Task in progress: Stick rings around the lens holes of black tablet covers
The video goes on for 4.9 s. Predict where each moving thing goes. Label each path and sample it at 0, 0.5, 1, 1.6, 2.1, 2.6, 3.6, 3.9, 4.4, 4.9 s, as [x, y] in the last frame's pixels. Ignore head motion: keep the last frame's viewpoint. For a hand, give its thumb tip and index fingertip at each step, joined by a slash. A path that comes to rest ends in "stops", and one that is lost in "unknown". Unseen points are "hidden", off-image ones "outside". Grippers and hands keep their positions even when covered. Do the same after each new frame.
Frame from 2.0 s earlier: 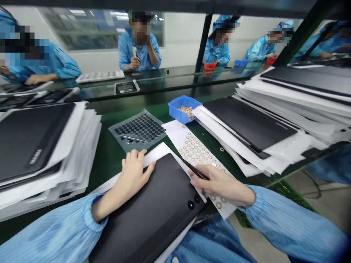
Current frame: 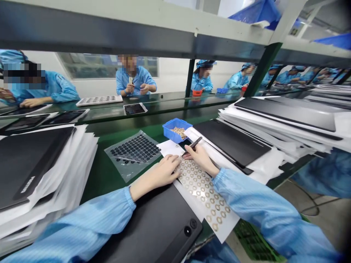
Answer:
black tweezers: [192, 145] [193, 145] [195, 146] [207, 194] [207, 194] [208, 194] [213, 195] [214, 197] [215, 201] [192, 108]
small tan adhesive ring: hidden hidden [182, 159] [195, 218] [195, 219] [195, 219] [195, 220] [194, 220] [200, 229] [178, 127]
left hand: [183, 172]/[183, 164] [182, 171]/[184, 164] [182, 171]/[183, 163] [183, 248]/[195, 237] [183, 239]/[196, 234] [182, 239]/[196, 235] [187, 242]/[196, 224] [187, 238]/[196, 224] [186, 236]/[193, 226] [173, 214]/[174, 213]
right hand: [183, 145]/[187, 149] [187, 144]/[191, 147] [187, 145]/[190, 151] [198, 193]/[201, 198] [198, 195]/[201, 201] [198, 194]/[202, 201] [203, 197]/[204, 202] [203, 200]/[204, 204] [205, 205]/[206, 212] [183, 117]/[182, 116]

